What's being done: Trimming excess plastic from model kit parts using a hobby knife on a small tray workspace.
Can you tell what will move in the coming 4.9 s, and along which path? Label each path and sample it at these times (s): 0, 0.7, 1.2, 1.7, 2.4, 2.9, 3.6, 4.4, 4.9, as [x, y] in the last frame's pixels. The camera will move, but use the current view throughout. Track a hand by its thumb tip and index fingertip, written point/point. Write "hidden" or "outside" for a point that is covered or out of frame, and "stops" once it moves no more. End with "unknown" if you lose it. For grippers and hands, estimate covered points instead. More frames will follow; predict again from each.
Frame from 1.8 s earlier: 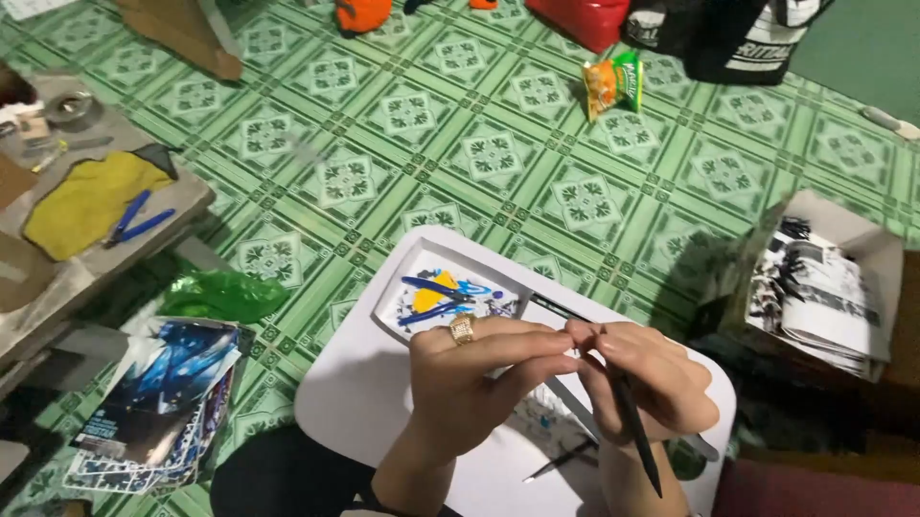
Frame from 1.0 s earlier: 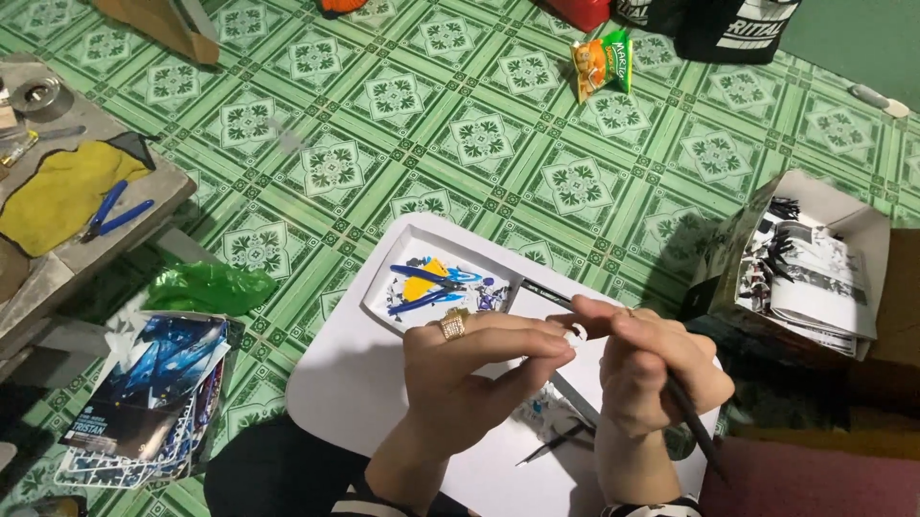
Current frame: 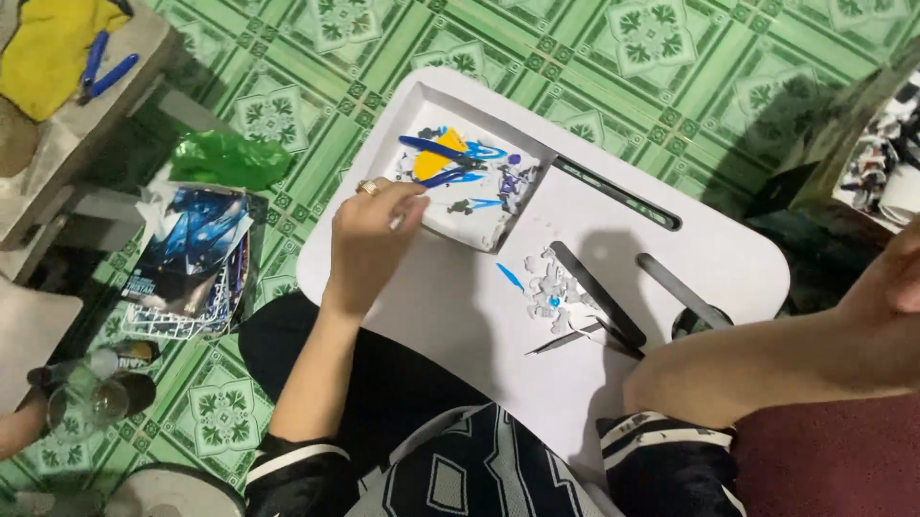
black hobby knife: hidden hidden hidden [721, 299] [751, 343] [735, 358] [753, 427] [810, 412] [799, 385]
white molded model part: hidden hidden hidden [469, 188] [617, 276] [597, 304] [626, 324] [643, 333] [635, 328]
left hand: [428, 207]/[427, 197] [412, 184]/[427, 190] [397, 173]/[416, 178] [467, 207]/[492, 183] [570, 294]/[595, 287] [581, 350]/[573, 313] [591, 360]/[598, 342] [629, 383]/[614, 376] [614, 385]/[605, 367]

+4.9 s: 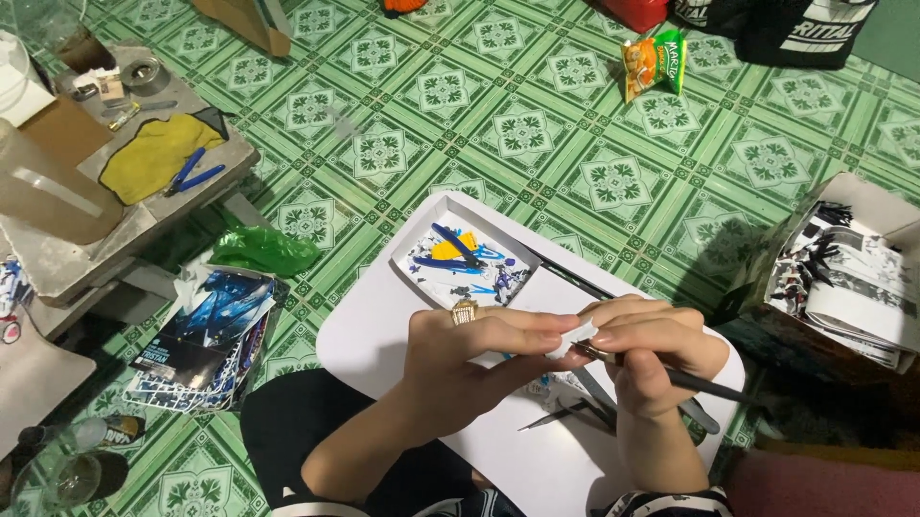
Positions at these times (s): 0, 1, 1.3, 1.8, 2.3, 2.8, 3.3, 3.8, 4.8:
black hobby knife: [678, 378] [594, 294] [569, 302] [599, 364] [577, 420] [626, 510] outside outside [496, 434]
white molded model part: [574, 337] [394, 402] [378, 404] [351, 378] [364, 362] [327, 425] outside [271, 495] [402, 391]
left hand: [562, 373]/[551, 347] [389, 406]/[389, 403] [374, 410]/[374, 409] [363, 382]/[345, 385] [368, 374]/[354, 363] [335, 428]/[308, 436] outside [286, 499]/[269, 485] [380, 404]/[371, 399]
right hand: [635, 348]/[598, 340] [592, 316]/[567, 303] [570, 320]/[532, 294] [590, 374]/[555, 323] [536, 360]/[512, 339] outside/[629, 466] outside outside/[432, 485] [449, 417]/[446, 390]

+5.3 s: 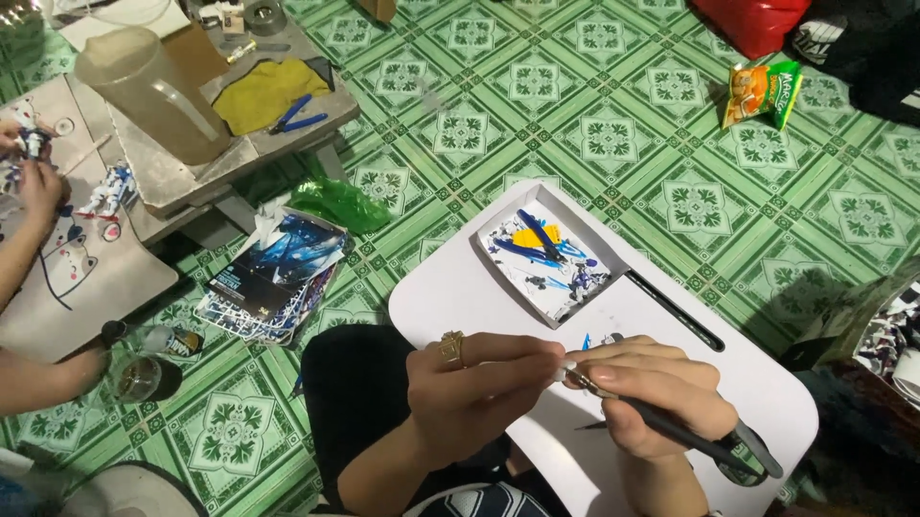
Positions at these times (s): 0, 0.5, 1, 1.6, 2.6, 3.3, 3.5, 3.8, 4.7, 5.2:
black hobby knife: [655, 418] [686, 417] [701, 379] [687, 383] [694, 402] [657, 422] [653, 420] [643, 418] [671, 427] [704, 415]
white molded model part: [566, 368] [584, 362] [602, 330] [593, 333] [565, 332] [571, 330] [571, 331] [573, 334] [569, 326] [589, 341]
left hand: [549, 371]/[551, 366] [567, 366]/[570, 355] [584, 342]/[578, 316] [578, 339]/[572, 317] [567, 349]/[561, 307] [570, 347]/[569, 307] [571, 351]/[566, 310] [570, 354]/[564, 312] [568, 338]/[564, 311] [573, 333]/[582, 322]
right hand: [608, 401]/[597, 373] [598, 367]/[607, 340] [617, 335]/[630, 314] [610, 344]/[612, 325] [642, 352]/[631, 318] [602, 372]/[616, 348] [599, 370]/[614, 350] [596, 362]/[608, 349] [625, 375]/[634, 353] [640, 374]/[636, 352]

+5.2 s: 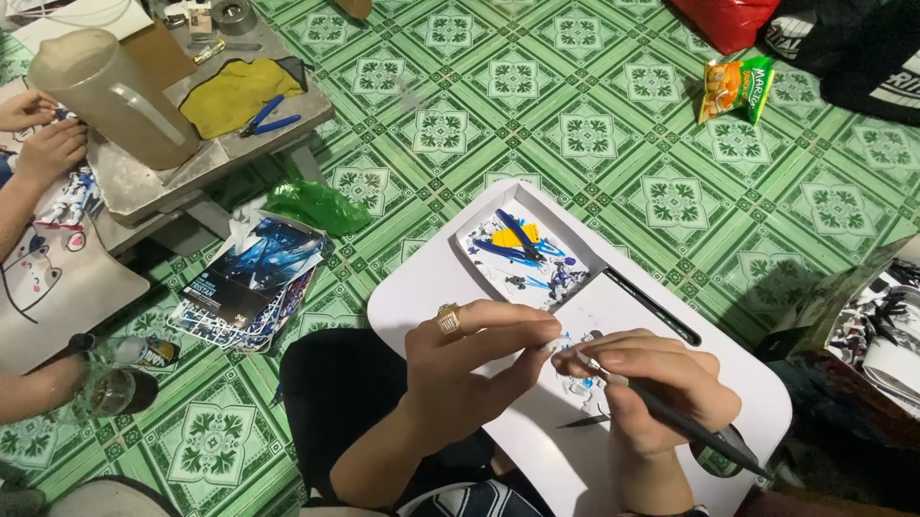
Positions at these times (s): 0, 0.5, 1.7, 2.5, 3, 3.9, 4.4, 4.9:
black hobby knife: [673, 416] [667, 416] [653, 418] [669, 405] [681, 445] [726, 401] [739, 401] [733, 404]
white molded model part: [559, 345] [566, 348] [569, 346] [558, 343] [561, 318] [620, 329] [625, 340] [621, 314]
left hand: [543, 337]/[551, 327] [546, 343]/[554, 335] [546, 345]/[555, 332] [543, 342]/[548, 324] [555, 324]/[561, 306] [599, 335]/[609, 319] [605, 351]/[617, 335] [603, 318]/[625, 335]
right hand: [610, 377]/[607, 354] [605, 381]/[604, 357] [593, 382]/[596, 357] [620, 399]/[605, 365] [666, 426]/[643, 362] [674, 379]/[640, 345] [687, 386]/[640, 349] [640, 341]/[669, 323]

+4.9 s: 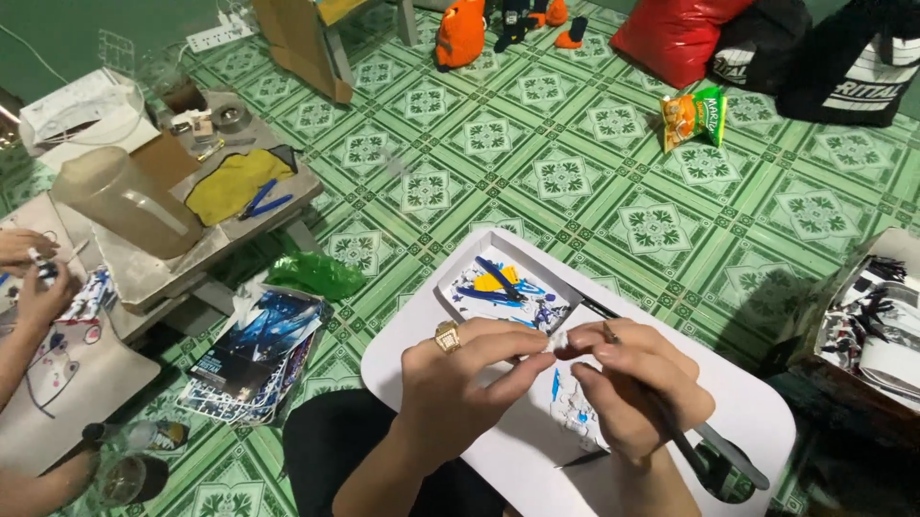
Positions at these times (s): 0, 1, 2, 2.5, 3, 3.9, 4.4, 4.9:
black hobby knife: [666, 416] [681, 314] [686, 349] [668, 344] [660, 350] [669, 354] [673, 344] [669, 353]
white molded model part: [556, 343] [591, 282] [599, 281] [603, 271] stops
left hand: [544, 349]/[557, 362] [589, 295]/[584, 264] [593, 292]/[578, 265] [598, 282]/[585, 267] [579, 275]/[584, 269] stops
right hand: [579, 366]/[600, 346] [621, 284]/[641, 271] [665, 316]/[673, 305] [643, 320]/[643, 309] [631, 317]/[630, 307] [638, 323]/[633, 312] [644, 317]/[632, 311] [636, 321]/[625, 307]

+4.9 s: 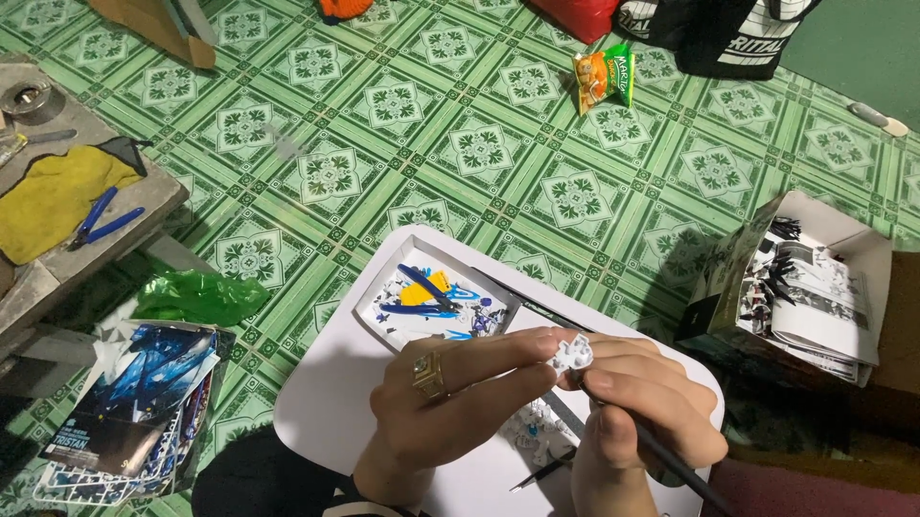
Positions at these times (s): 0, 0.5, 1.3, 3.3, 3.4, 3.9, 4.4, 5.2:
black hobby knife: [658, 451] [658, 453] [660, 444] hidden hidden [745, 408] [744, 406] [728, 398]
left hand: [547, 378]/[553, 368] [551, 378]/[552, 370] [542, 386]/[545, 373] [390, 324]/[400, 336] [383, 321]/[389, 334] [415, 318]/[424, 314] [384, 315]/[395, 324] [386, 329]/[400, 331]
right hand: [616, 412]/[594, 377] [614, 415]/[593, 385] [605, 407]/[591, 379] [813, 460]/[754, 421] [815, 498]/[746, 435] [803, 439]/[740, 380] [780, 414]/[727, 376] [766, 416]/[721, 364]

